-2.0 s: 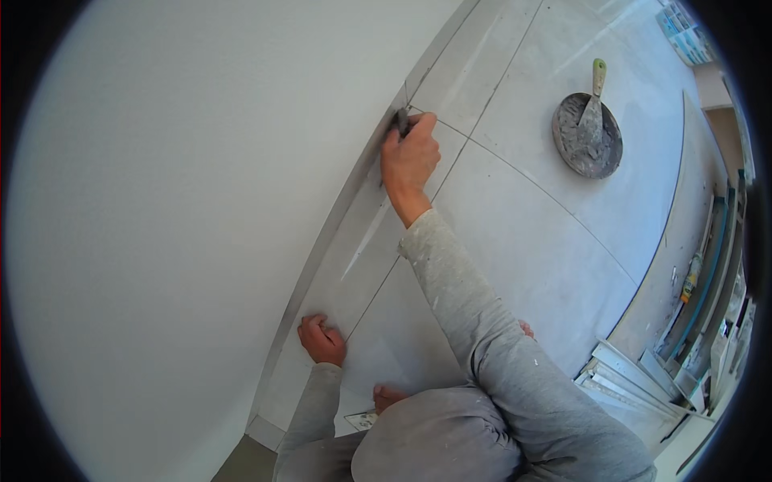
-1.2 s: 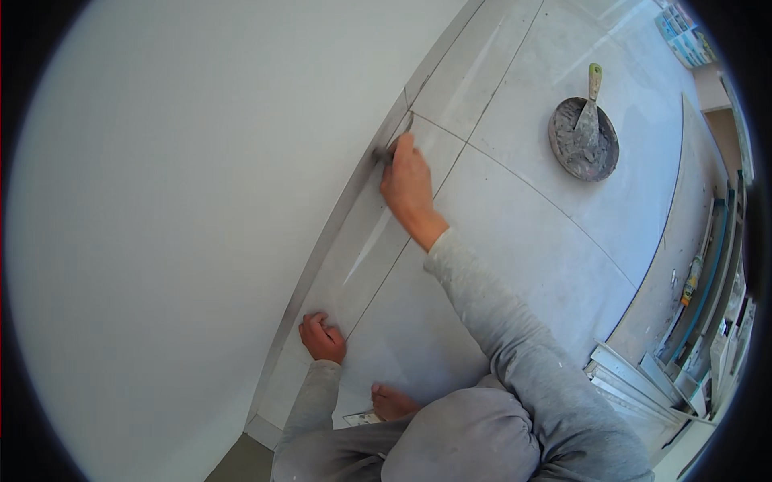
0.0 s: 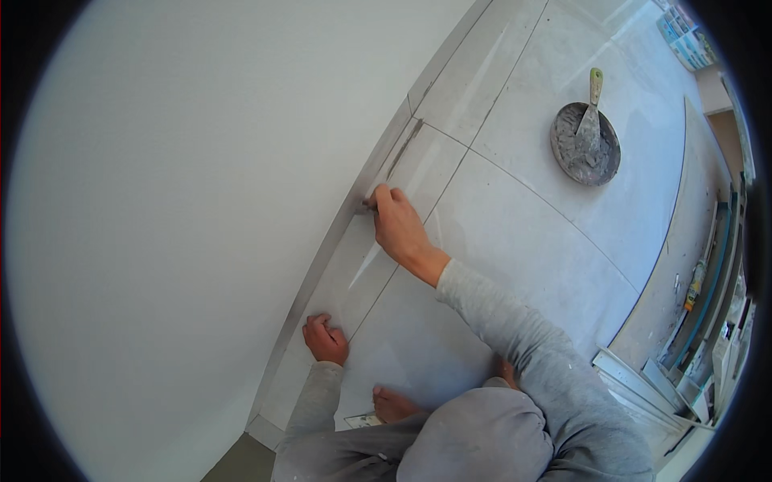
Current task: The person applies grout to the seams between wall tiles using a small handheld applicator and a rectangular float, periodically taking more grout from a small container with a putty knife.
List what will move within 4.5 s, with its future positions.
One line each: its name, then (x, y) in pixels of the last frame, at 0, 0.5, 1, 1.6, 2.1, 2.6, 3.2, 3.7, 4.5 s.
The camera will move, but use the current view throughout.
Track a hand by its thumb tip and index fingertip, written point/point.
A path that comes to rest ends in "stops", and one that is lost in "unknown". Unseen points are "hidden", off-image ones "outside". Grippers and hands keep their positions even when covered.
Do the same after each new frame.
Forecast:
small dark grout applicator: (370, 202) (356, 231) (380, 199) (401, 155) (367, 220) (387, 172) (356, 230) (572, 177) (573, 206)
green-handled putty knife: (592, 111) (592, 111) (592, 111) (592, 111) (592, 111) (592, 111) (592, 111) (592, 111) (616, 137)
round grout container: (585, 145) (585, 145) (585, 145) (585, 145) (585, 145) (585, 145) (585, 145) (585, 145) (589, 164)
right hand: (390, 207)/(384, 192) (370, 235)/(365, 223) (397, 208)/(387, 197) (397, 168)/(409, 143) (368, 230)/(372, 210) (398, 186)/(395, 166) (378, 221)/(368, 215) (572, 184)/(570, 172) (586, 224)/(574, 204)

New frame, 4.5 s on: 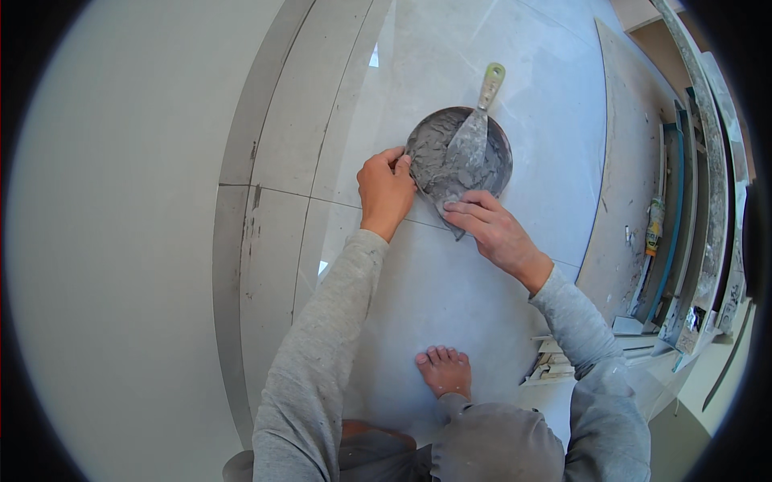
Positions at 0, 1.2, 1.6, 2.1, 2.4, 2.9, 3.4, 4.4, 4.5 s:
small dark grout applicator: (451, 214) (427, 212) (321, 205) (332, 193) (325, 233) (320, 201) (308, 187) (288, 364) (288, 366)
green-handled putty knife: (479, 118) (444, 148) stops
round grout container: (458, 158) (453, 213) stops
left hand: (405, 158)/(404, 154) (415, 279)/(402, 250) (337, 362)/(340, 343) (293, 431)/(292, 418) (319, 427)/(315, 415) (312, 429)/(306, 416) (313, 437)/(305, 424) (333, 421)/(322, 410) (334, 420)/(322, 409)
right hand: (475, 228)/(450, 215) (432, 219)/(422, 200) (335, 187)/(309, 197) (352, 188)/(333, 199) (334, 217)/(313, 219) (326, 204)/(314, 194) (321, 187)/(304, 190) (300, 356)/(283, 359) (301, 359)/(284, 363)

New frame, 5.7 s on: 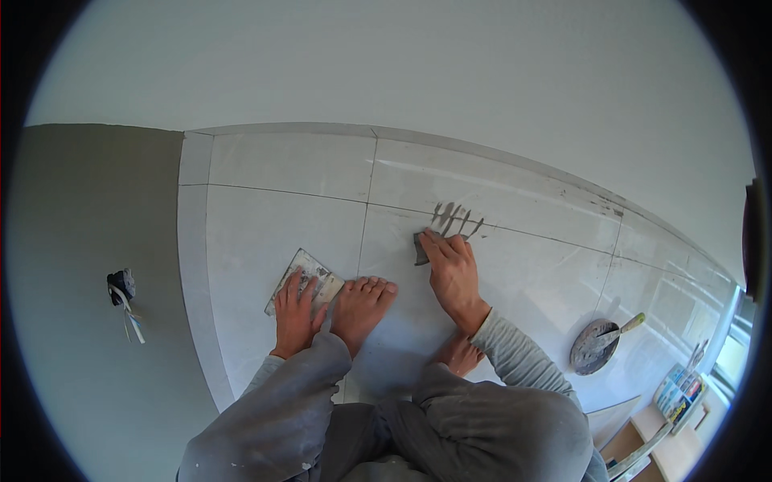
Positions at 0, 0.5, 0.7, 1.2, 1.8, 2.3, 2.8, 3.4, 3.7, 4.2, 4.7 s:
small dark grout applicator: (422, 247) (415, 213) (400, 222) (382, 223) (372, 204) (486, 234) (545, 225) (475, 222) (538, 234) (500, 242) (504, 230)
left hand: (323, 302)/(315, 276) (325, 307)/(315, 284) (321, 311)/(309, 289) (310, 312)/(297, 293) (300, 319)/(285, 301) stops
right hand: (439, 251)/(429, 224) (429, 232)/(416, 209) (418, 230)/(400, 208) (397, 227)/(380, 210) (386, 201)/(374, 201) (498, 233)/(483, 230) (545, 234)/(542, 215) (477, 232)/(477, 215) (535, 244)/(538, 226) (510, 257)/(504, 235) (502, 234)/(506, 215)

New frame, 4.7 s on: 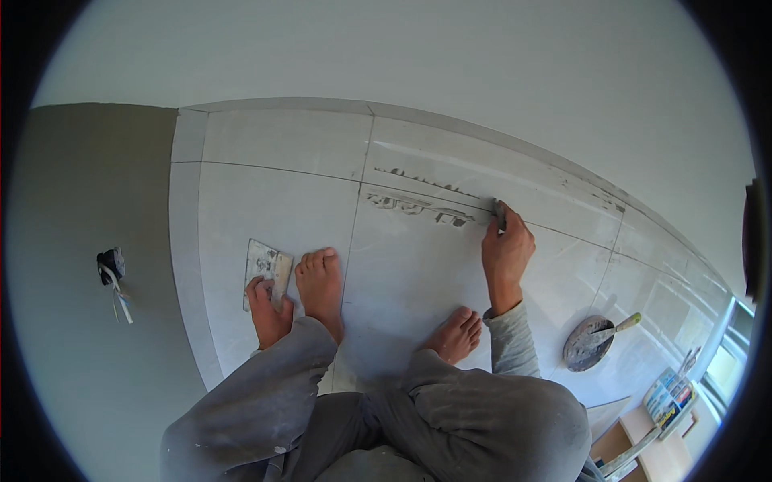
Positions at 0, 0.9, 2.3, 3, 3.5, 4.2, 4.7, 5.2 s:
small dark grout applicator: (499, 217) (355, 189) (500, 323) (522, 284) (523, 291) (526, 296) (528, 295) (525, 287)
rectangular grout float: (267, 276) (267, 276) hidden (267, 273) (309, 203) (341, 167) (344, 177) (343, 174)
left hand: (284, 299)/(271, 282) (289, 300)/(275, 283) (540, 254)/(543, 246) (285, 301)/(255, 276) (306, 199)/(294, 188) (342, 162)/(324, 154) (344, 174)/(324, 164) (343, 181)/(325, 167)
right hand: (498, 221)/(502, 202) (371, 196)/(357, 188) (502, 327)/(504, 316) (524, 291)/(523, 278) (526, 296)/(526, 284) (529, 301)/(529, 290) (531, 298)/(531, 287) (529, 291)/(530, 280)

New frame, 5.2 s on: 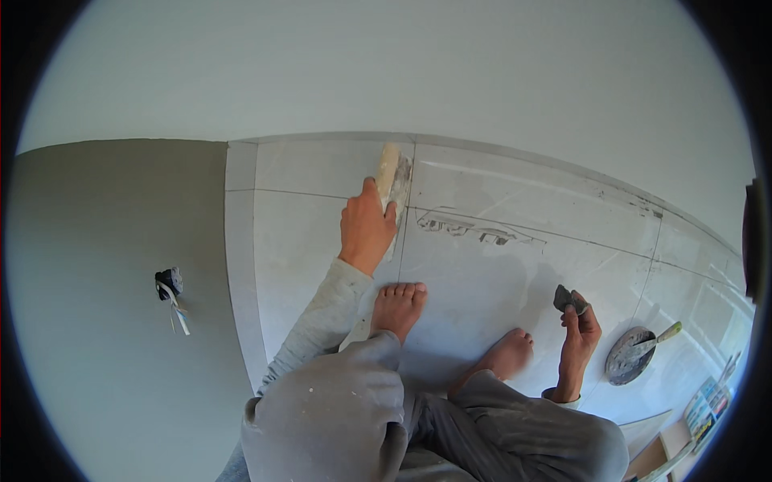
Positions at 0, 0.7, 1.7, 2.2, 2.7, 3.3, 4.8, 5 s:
small dark grout applicator: (568, 300) (573, 299) (569, 305) (572, 311) (568, 299) (570, 285) (609, 255) (602, 263)
rectangular grout float: (391, 199) (383, 235) (340, 283) stops
left hand: (392, 206)/(374, 193) (382, 255)/(364, 239) (427, 243)/(420, 206) (330, 192)/(304, 168) (415, 183)/(413, 153) (455, 194)/(457, 157) (470, 239)/(473, 230) (582, 278)/(578, 278)
right hand: (571, 304)/(573, 292) (576, 303)/(576, 292) (571, 310)/(573, 298) (572, 316)/(574, 305) (566, 307)/(568, 293) (571, 293)/(569, 285) (606, 265)/(602, 265) (599, 281)/(592, 283)

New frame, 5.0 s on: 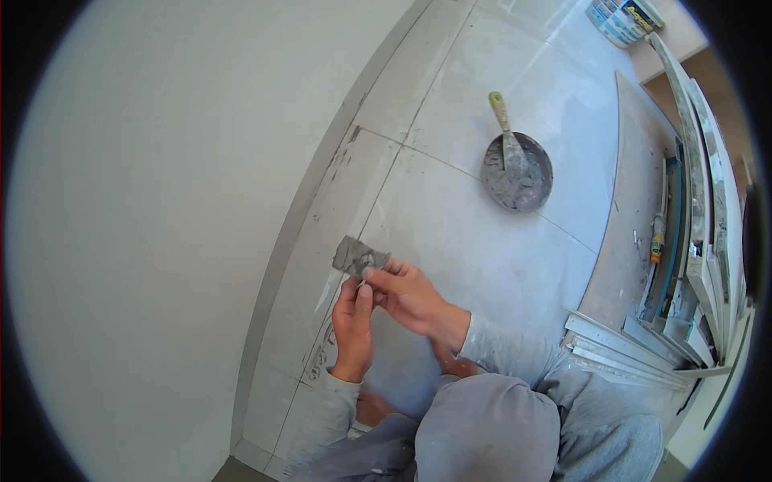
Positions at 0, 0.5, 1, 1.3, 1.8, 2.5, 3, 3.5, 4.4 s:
small dark grout applicator: (359, 258) (398, 219) (433, 225) (440, 213) (484, 200) (506, 195) (500, 201) (513, 202) (470, 215)
green-handled putty knife: (508, 136) (508, 136) (540, 156) (549, 188) (526, 242) (551, 213) (543, 224) (550, 229) (543, 203)
left hand: (362, 289)/(371, 283) (392, 228)/(402, 228) (433, 235)/(430, 229) (440, 225)/(440, 215) (483, 216)/(475, 200) (503, 205)/(500, 193) (493, 198)/(497, 204) (497, 194)/(505, 202) (461, 225)/(465, 220)
right hand: (374, 266)/(378, 270) (500, 160)/(487, 140) (547, 140)/(550, 145) (578, 213)/(579, 199) (542, 272)/(546, 257) (569, 230)/(566, 228) (550, 250)/(556, 229) (559, 244)/(558, 219) (494, 228)/(487, 236)

